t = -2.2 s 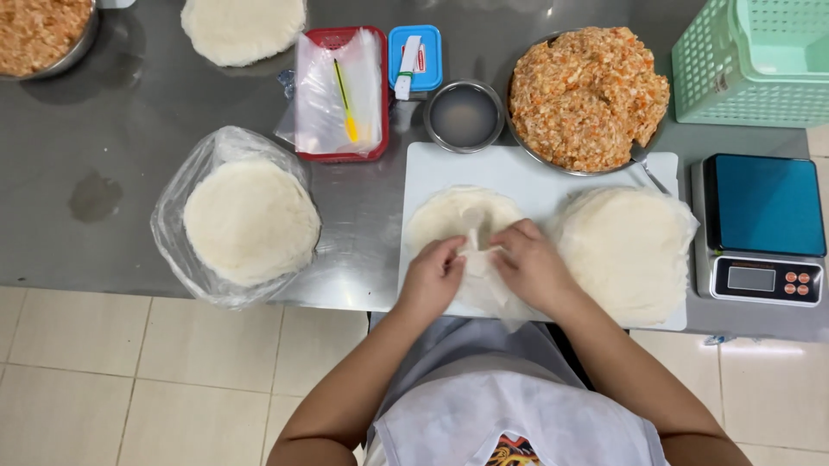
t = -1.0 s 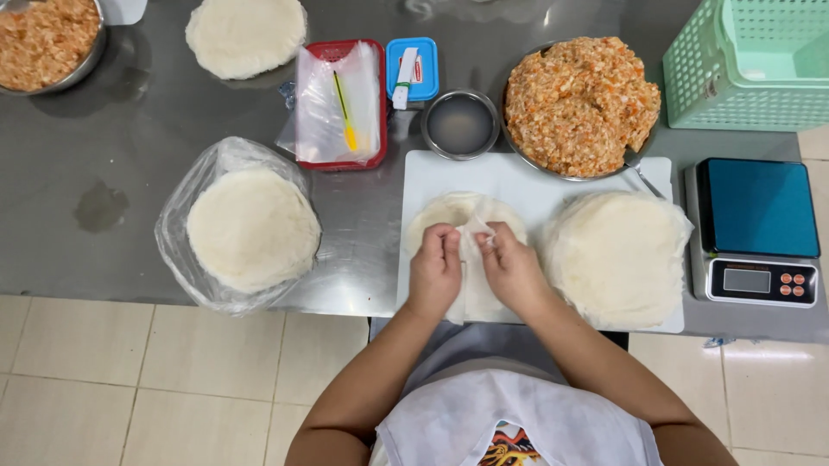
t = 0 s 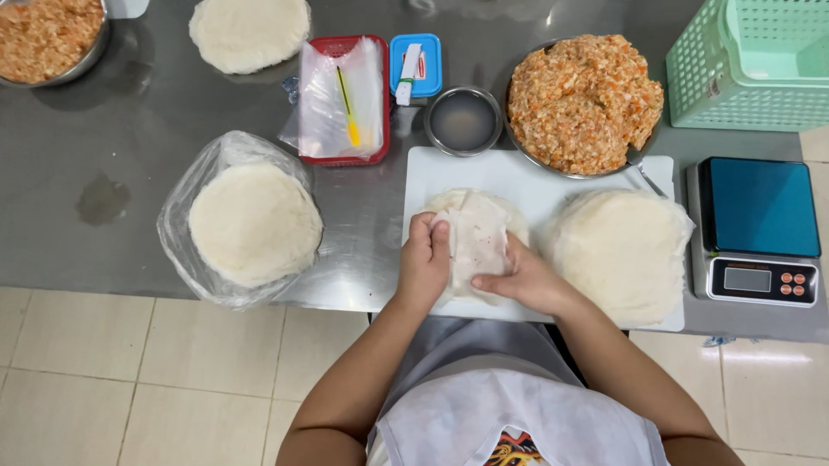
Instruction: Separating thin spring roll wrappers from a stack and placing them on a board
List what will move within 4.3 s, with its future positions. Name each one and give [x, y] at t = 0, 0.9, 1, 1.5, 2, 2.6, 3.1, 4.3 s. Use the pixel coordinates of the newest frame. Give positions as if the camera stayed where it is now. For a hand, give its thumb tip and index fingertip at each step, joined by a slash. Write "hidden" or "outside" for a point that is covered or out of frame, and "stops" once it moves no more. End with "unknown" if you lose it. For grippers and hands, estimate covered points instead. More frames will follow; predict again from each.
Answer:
thin translucent spring roll wrapper: [477, 246] [480, 239] [481, 239] [483, 246] [485, 252] [480, 269] [475, 269] [492, 272]
thin translucent spring roll wrapper: [471, 249] [474, 242] [475, 242] [475, 252] [469, 260] [472, 269] [466, 272] [484, 276]
left hand: [441, 225]/[438, 223] [462, 267]/[448, 231] [470, 266]/[458, 227] [465, 268]/[466, 232] [474, 252]/[465, 234] [469, 250]/[451, 230] [447, 233]/[446, 230] [469, 250]/[479, 243]
right hand: [470, 280]/[474, 237] [486, 268]/[488, 243] [487, 270]/[488, 246] [488, 269]/[490, 255] [483, 260]/[481, 252] [497, 246]/[492, 235] [494, 271]/[490, 254] [488, 266]/[488, 242]

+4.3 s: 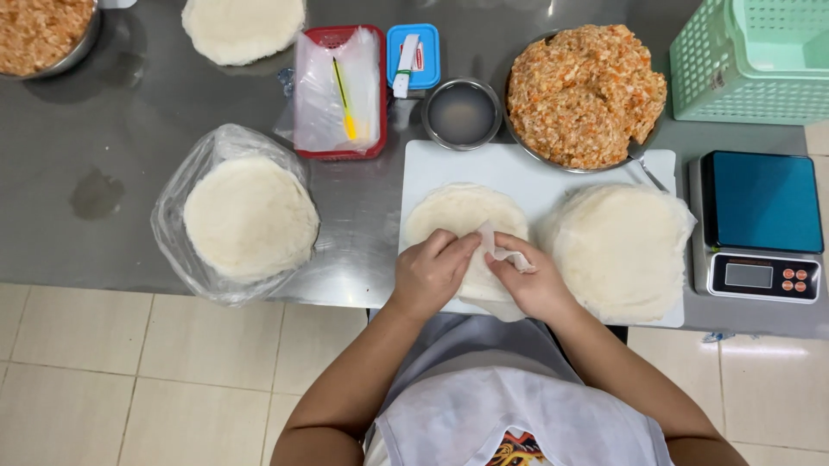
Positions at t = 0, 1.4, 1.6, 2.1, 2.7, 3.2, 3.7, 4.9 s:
thin translucent spring roll wrapper: [490, 268] [486, 272] [503, 255] [612, 219] [548, 235] [617, 252] hidden hidden
thin translucent spring roll wrapper: [482, 272] [473, 274] [448, 251] [382, 231] [440, 238] [483, 255] [578, 246] [619, 253]
left hand: [467, 246]/[477, 239] [460, 244]/[458, 235] [417, 221]/[412, 216] [347, 198]/[356, 208] [395, 215]/[397, 217] [459, 224]/[475, 221] [443, 245]/[444, 209] [451, 277]/[450, 257]
right hand: [486, 261]/[487, 237] [502, 250]/[500, 243] [541, 231]/[538, 230] [662, 188]/[660, 197] [567, 190]/[567, 186] [490, 218]/[473, 232] [637, 230]/[647, 223] [473, 265]/[472, 259]

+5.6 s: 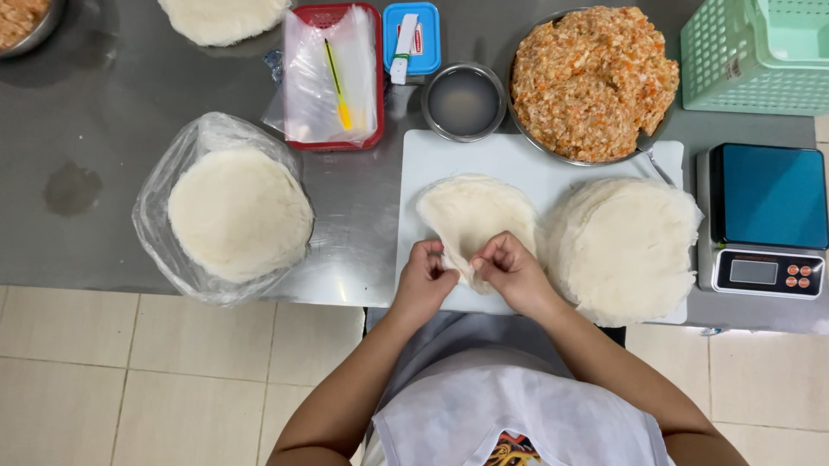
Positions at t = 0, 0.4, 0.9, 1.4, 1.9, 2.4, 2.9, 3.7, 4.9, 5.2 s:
small stack of round spring roll wrappers: [478, 224] [481, 224] [492, 227] [477, 243] [471, 265] [405, 235] [482, 240] [505, 231] [487, 285] [582, 219]
thin translucent spring roll wrapper: [478, 223] [480, 223] [485, 229] [476, 233] [478, 233] [638, 219] [635, 250] stops
thin translucent spring roll wrapper: hidden hidden hidden hidden hidden hidden [480, 237] [495, 229] [479, 244] [585, 212]
left hand: [456, 273]/[443, 251] [465, 272]/[447, 254] [448, 273]/[442, 252] [446, 265]/[448, 232] [433, 236]/[436, 223] [353, 214]/[357, 221] [441, 263]/[436, 245] [464, 281]/[461, 247] [458, 246]/[460, 230] [333, 224]/[342, 217]
right hand: [475, 264]/[487, 255] [468, 267]/[475, 249] [472, 253]/[473, 237] [486, 248]/[483, 229] [500, 237]/[493, 220] [678, 184]/[682, 197] [716, 211]/[718, 219] [477, 266]/[482, 250] [481, 233]/[477, 217] [636, 178]/[648, 173]

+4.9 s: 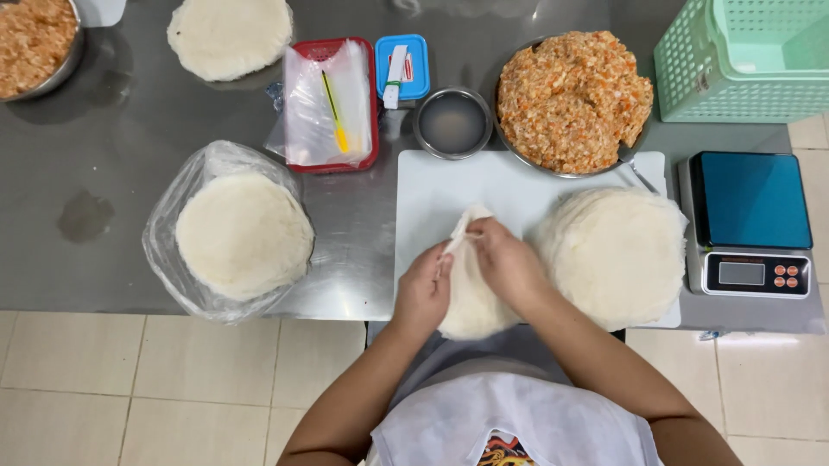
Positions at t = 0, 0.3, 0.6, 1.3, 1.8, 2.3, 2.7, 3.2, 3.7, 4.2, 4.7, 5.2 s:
small stack of round spring roll wrappers: [471, 282] [557, 219] [474, 264] [445, 232] [464, 238] [466, 238] [465, 238] [469, 231] [468, 230] [474, 234] [465, 241] [454, 258]
thin translucent spring roll wrapper: [471, 252] [572, 219] [513, 259] [662, 262] [628, 261] [646, 254] [612, 256] stops
left hand: [452, 255]/[454, 240] [332, 238]/[340, 232] [456, 234]/[408, 203] [416, 209]/[422, 200] [423, 257]/[416, 248] [425, 258]/[419, 249] [423, 261]/[415, 250] [449, 279]/[442, 254] [449, 280]/[429, 249] [451, 280]/[436, 248] [440, 283]/[428, 256] [418, 271]/[414, 241]
right hand: [475, 243]/[470, 228] [619, 185]/[630, 180] [517, 246]/[517, 239] [764, 229]/[739, 232] [688, 230]/[680, 239] [715, 221]/[730, 217] [600, 247]/[610, 235] [469, 288]/[474, 263] [460, 281]/[459, 262] [452, 283]/[459, 266] [477, 260]/[481, 252] [454, 278]/[448, 271]

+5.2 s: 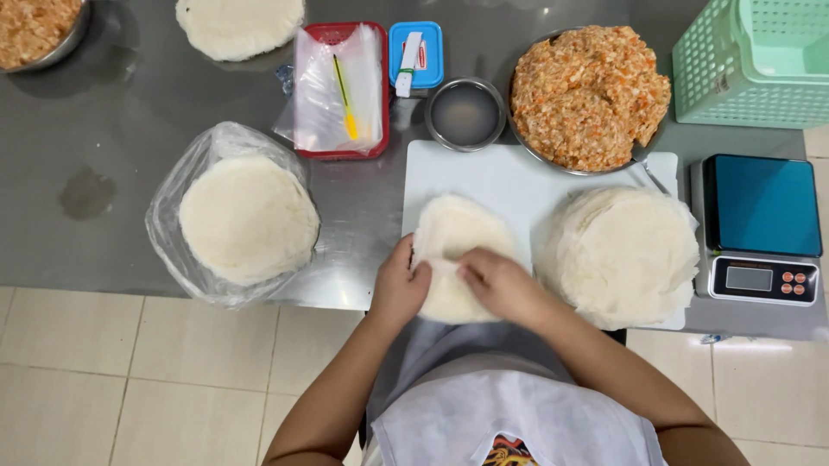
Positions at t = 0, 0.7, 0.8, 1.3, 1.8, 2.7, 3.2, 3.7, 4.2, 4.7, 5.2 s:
small stack of round spring roll wrappers: [461, 252] [463, 264] [467, 273] [452, 254] [477, 235] [480, 223] [481, 222] [483, 226] [482, 231] [472, 235] [478, 249]
thin translucent spring roll wrapper: [464, 246] [468, 251] [474, 247] [593, 245] [616, 255] stops
left hand: [425, 264]/[422, 234] [424, 240]/[424, 232] [447, 243]/[450, 231] [433, 227]/[438, 222] [437, 274]/[437, 259] [465, 273]/[451, 258] [459, 271]/[450, 250] [464, 277]/[447, 246] [452, 274]/[445, 249] [442, 269]/[427, 230] [450, 251]/[439, 224]
right hand: [461, 273]/[454, 266] [494, 230]/[492, 226] [460, 244]/[478, 222] [639, 199]/[642, 209] [664, 225]/[700, 204] [467, 270]/[474, 248] [474, 263]/[478, 241] [466, 273]/[473, 252] [483, 260]/[488, 251] [464, 276]/[458, 265] [474, 245]/[473, 221]

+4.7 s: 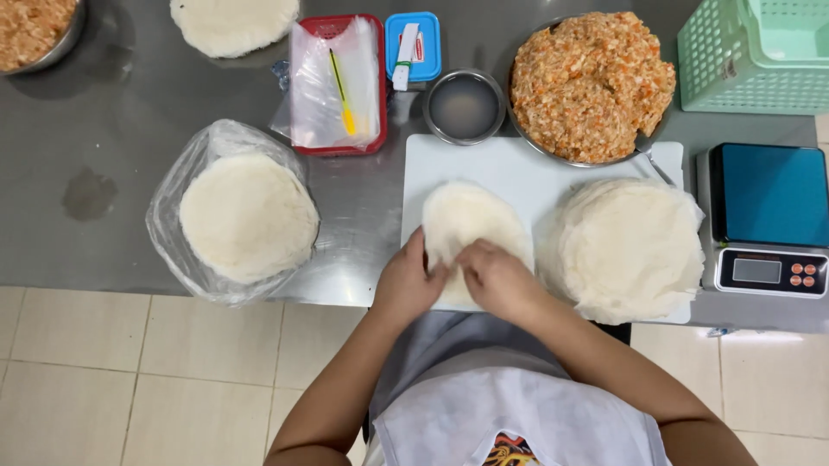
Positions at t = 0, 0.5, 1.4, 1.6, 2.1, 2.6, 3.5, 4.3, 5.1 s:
thin translucent spring roll wrapper: [473, 230] [473, 229] [623, 251] [618, 251] [625, 250] [625, 250] [625, 250] [625, 250] hidden
thin translucent spring roll wrapper: hidden hidden [473, 229] [478, 233] [481, 224] [479, 225] [488, 234] [476, 224] [663, 241]
left hand: [443, 266]/[427, 226] [450, 247]/[439, 220] [431, 243]/[427, 233] [444, 272]/[435, 247] [463, 269]/[437, 231] [460, 270]/[441, 237] [447, 259]/[439, 218] [425, 224]/[429, 219] [445, 188]/[443, 199]
right hand: [465, 272]/[459, 261] [475, 241]/[474, 216] [698, 219]/[689, 209] [698, 209]/[719, 187] [475, 268]/[477, 258] [476, 262]/[481, 241] [460, 267]/[460, 257] [506, 235]/[490, 212] [763, 191]/[762, 213]

